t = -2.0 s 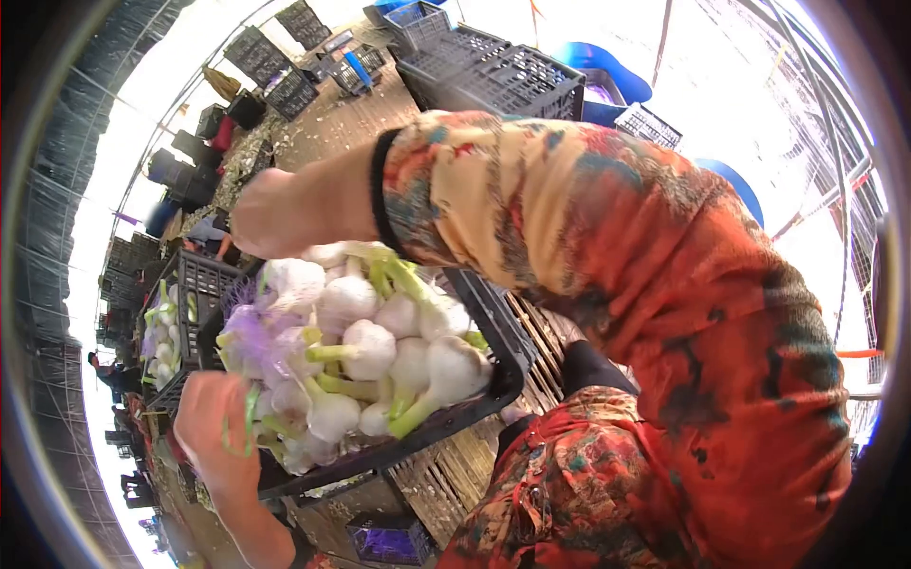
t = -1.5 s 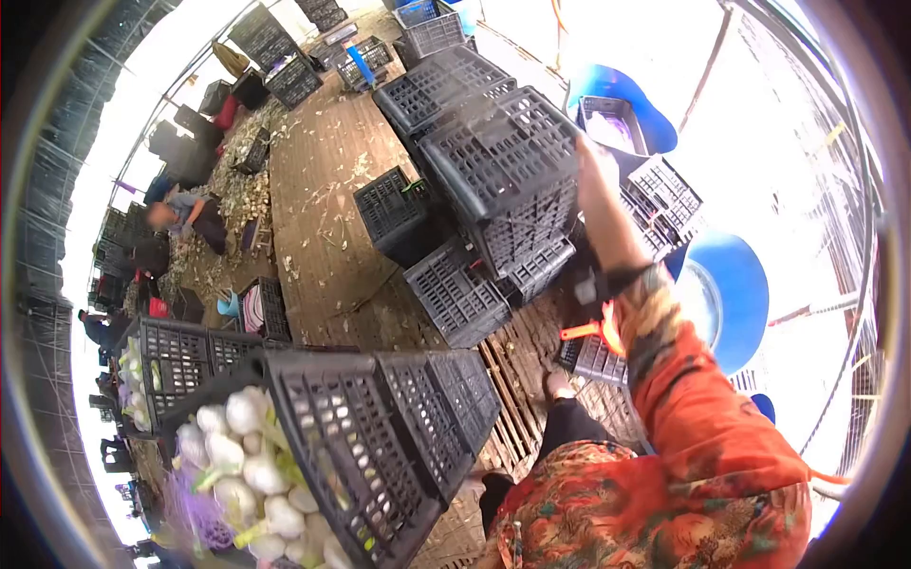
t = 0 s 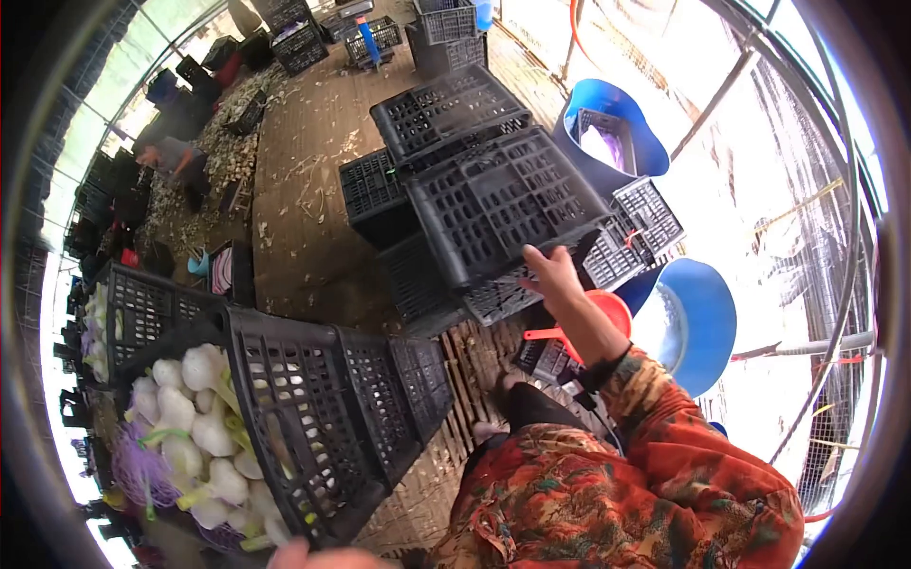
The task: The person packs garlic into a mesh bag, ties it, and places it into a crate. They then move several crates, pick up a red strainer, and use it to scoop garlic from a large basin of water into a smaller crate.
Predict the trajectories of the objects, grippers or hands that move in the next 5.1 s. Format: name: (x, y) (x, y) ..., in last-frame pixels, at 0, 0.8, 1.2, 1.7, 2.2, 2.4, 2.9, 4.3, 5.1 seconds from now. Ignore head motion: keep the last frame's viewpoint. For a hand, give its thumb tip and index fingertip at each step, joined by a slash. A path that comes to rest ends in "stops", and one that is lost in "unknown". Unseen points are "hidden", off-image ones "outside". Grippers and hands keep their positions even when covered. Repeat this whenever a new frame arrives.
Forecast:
empty black plastic crate: (510, 216) (474, 168) (473, 159) (410, 174) (407, 170) (406, 169) (403, 164) (438, 164) (442, 165)
green plastic tie: hidden hidden hidden (493, 197) (495, 198) (505, 192) (514, 207) (534, 207) (504, 214)
left hand: outside (402, 95)/(383, 104) (418, 37)/(401, 46) (338, 61)/(317, 67) (332, 58)/(313, 59) (332, 57)/(315, 55) (329, 53)/(317, 46) (372, 57)/(350, 56) (377, 55)/(356, 52)
right hand: (524, 245)/(530, 247) (543, 228)/(525, 231) (542, 252)/(541, 250) (505, 233)/(503, 229) (493, 211)/(492, 212) (500, 200)/(501, 197) (517, 214)/(514, 214) (544, 218)/(543, 223) (501, 218)/(504, 209)

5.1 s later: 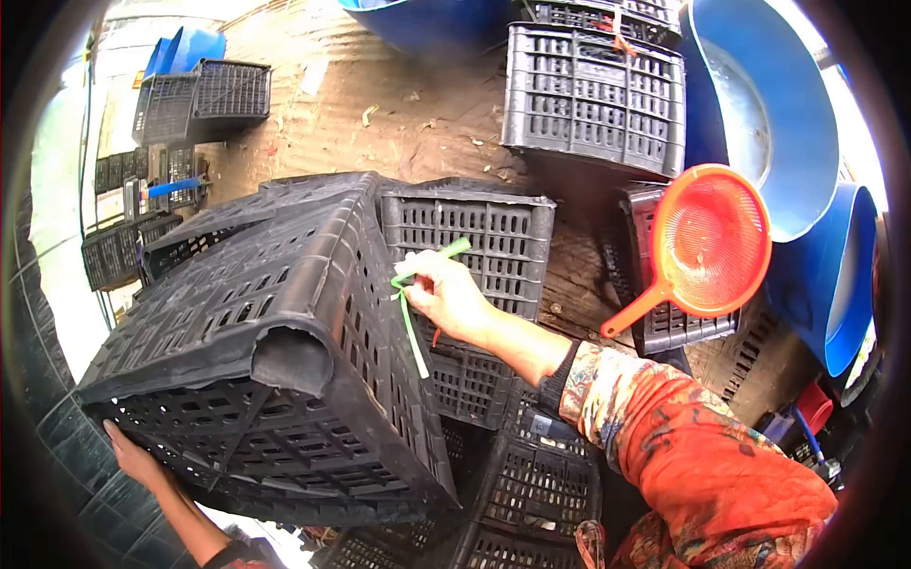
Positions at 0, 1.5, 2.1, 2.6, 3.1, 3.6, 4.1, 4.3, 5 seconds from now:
empty black plastic crate: (270, 356) hidden hidden hidden hidden outside (598, 487) stops
green plastic tie: (410, 296) outside hidden hidden hidden outside outside outside outside
right hand: (417, 292)/(403, 276) (726, 513)/(722, 481) unknown

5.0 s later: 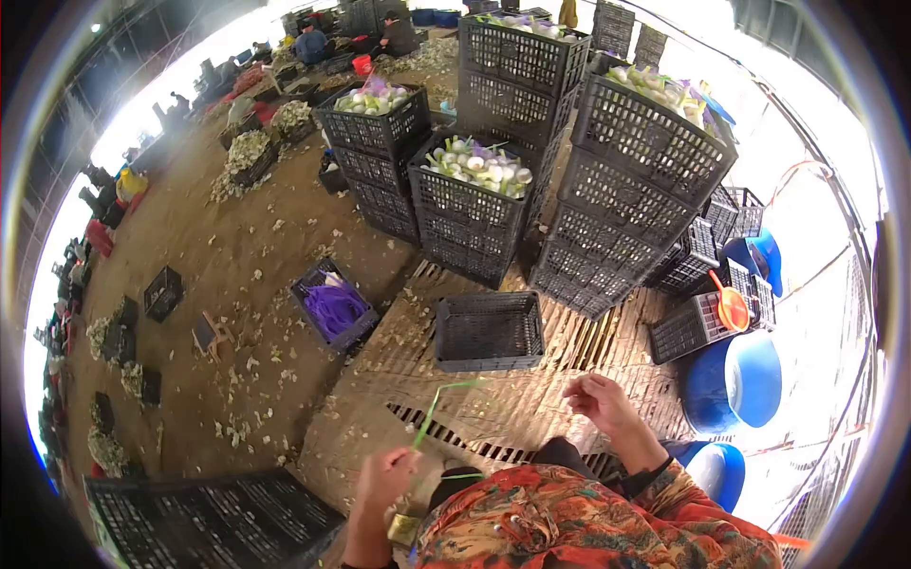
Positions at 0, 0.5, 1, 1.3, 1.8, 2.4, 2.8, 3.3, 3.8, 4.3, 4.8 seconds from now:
green plastic tie: (427, 418) (311, 357) (247, 369) (233, 300) (280, 279) (329, 261) (329, 261) (329, 261) hidden hidden hidden
purple mesh bag: hidden hidden hidden hidden hidden hidden (347, 305) (305, 283) (312, 337) (315, 347) (304, 336)
left hand: (413, 456)/(414, 463) (309, 408)/(311, 413) (259, 402)/(262, 405) (240, 328)/(242, 332) (286, 292)/(288, 296) (341, 310)/(340, 304) (338, 309)/(338, 309) (295, 296)/(296, 296) (308, 356)/(310, 355) (311, 362)/(313, 362) (306, 351)/(308, 347)
right hand: (587, 379)/(576, 385) (504, 377)/(512, 380) (383, 307)/(390, 308) (355, 296)/(363, 294) (342, 294)/(348, 293) (355, 327)/(361, 324) (352, 329)/(356, 328) (348, 336)/(352, 336) (349, 333)/(356, 334) (345, 337)/(355, 336) (346, 327)/(352, 327)

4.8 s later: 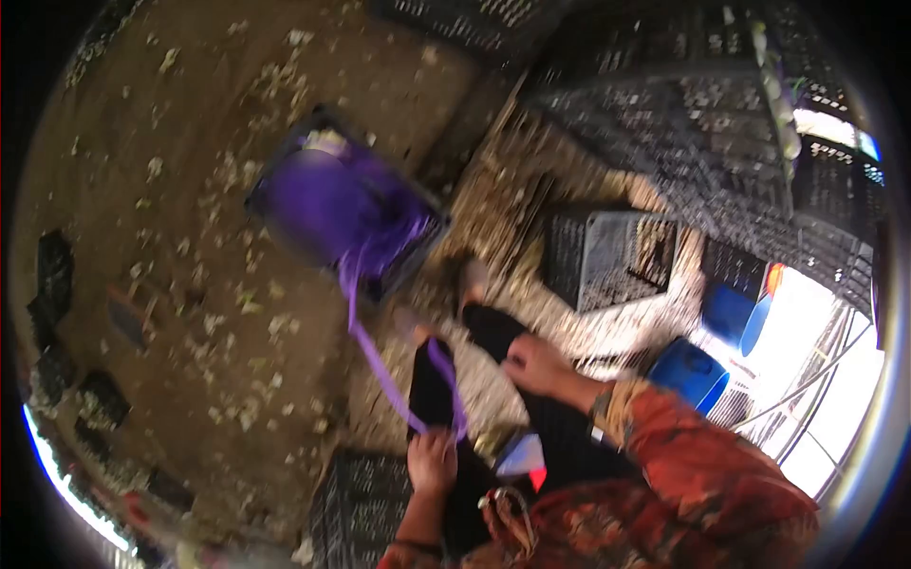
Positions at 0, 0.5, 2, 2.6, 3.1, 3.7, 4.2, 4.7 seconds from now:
purple mesh bag: (399, 391) (527, 438) (717, 553) (729, 518) (723, 525) (722, 513) stops
left hand: (450, 445)/(452, 437) (509, 527)/(509, 523) (774, 508)/(773, 504) (718, 529)/(720, 525) (713, 548)/(710, 544) (716, 518)/(715, 514) (724, 514)/(725, 511) (722, 515)/(727, 505)
right hand: (508, 367)/(518, 361) (604, 397)/(551, 422) (695, 563)/(699, 558) (721, 531)/(721, 528) (739, 499)/(737, 496) (732, 508)/(735, 504) (722, 504)/(720, 500) (728, 505)/(721, 504)

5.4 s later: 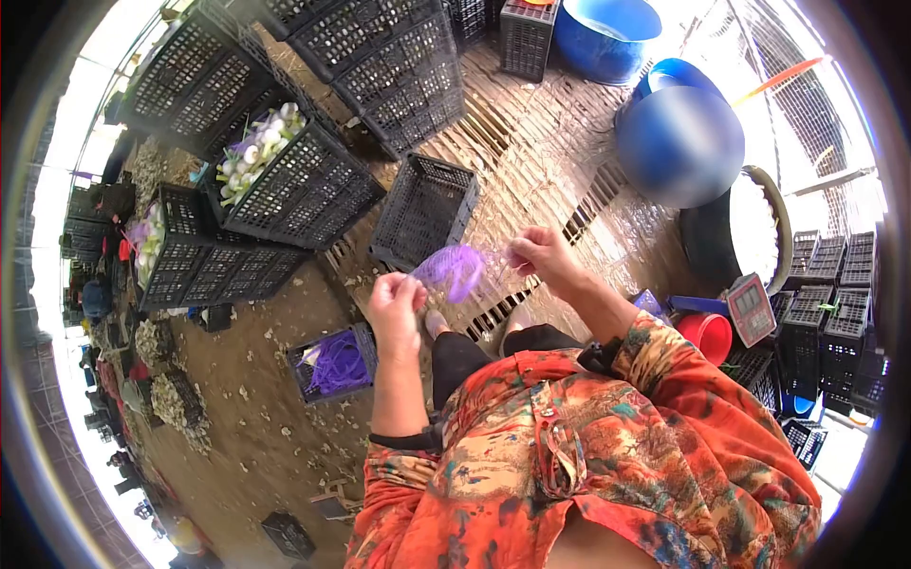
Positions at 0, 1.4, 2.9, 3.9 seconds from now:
purple mesh bag: (455, 270) (473, 265) (356, 238) (385, 206)
left hand: (410, 279)/(408, 278) (412, 218)/(390, 208) (259, 321)/(260, 320) (354, 318)/(356, 318)
right hand: (512, 238)/(512, 246) (513, 230)/(507, 238) (491, 122)/(489, 125) (428, 109)/(427, 110)

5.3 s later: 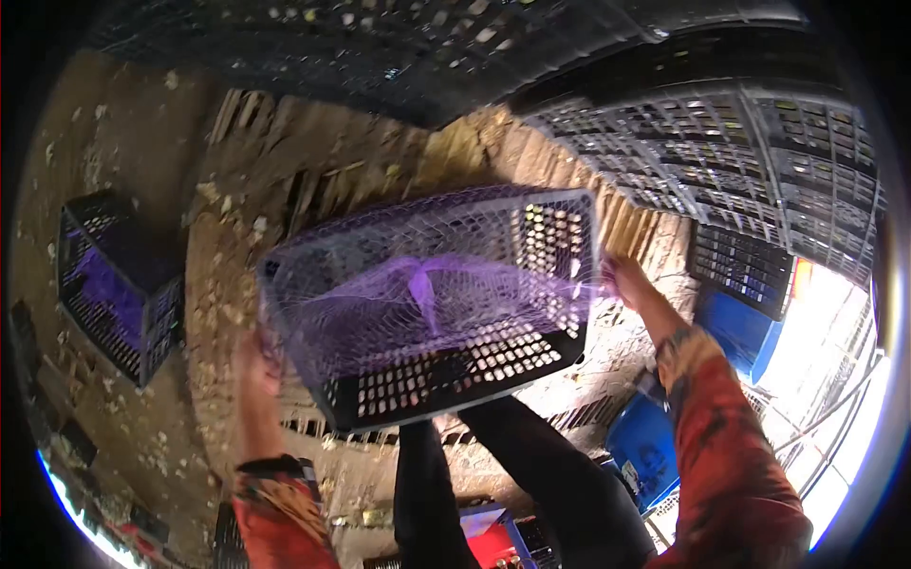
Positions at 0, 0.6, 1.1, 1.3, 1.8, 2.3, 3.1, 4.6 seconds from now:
empty black plastic crate: (434, 306) (434, 306) (411, 321) (428, 298) (467, 292) (598, 441) (640, 495) (631, 494)
purple mesh bag: (423, 284) (426, 323) (400, 352) (411, 348) (449, 346) (576, 482) (644, 511) (646, 495)
left hand: (256, 329)/(260, 336) (294, 427)/(295, 430) (322, 395)/(330, 381) (325, 388)/(334, 377) (302, 373)/(291, 363) (447, 445)/(422, 435) (695, 453)/(695, 450) (796, 297)/(799, 288)
right hand: (601, 259)/(594, 255) (598, 350)/(597, 351) (606, 332)/(598, 325) (592, 301)/(583, 300) (557, 311)/(565, 289) (653, 474)/(656, 460) (588, 555)/(586, 551) (658, 495)/(648, 493)

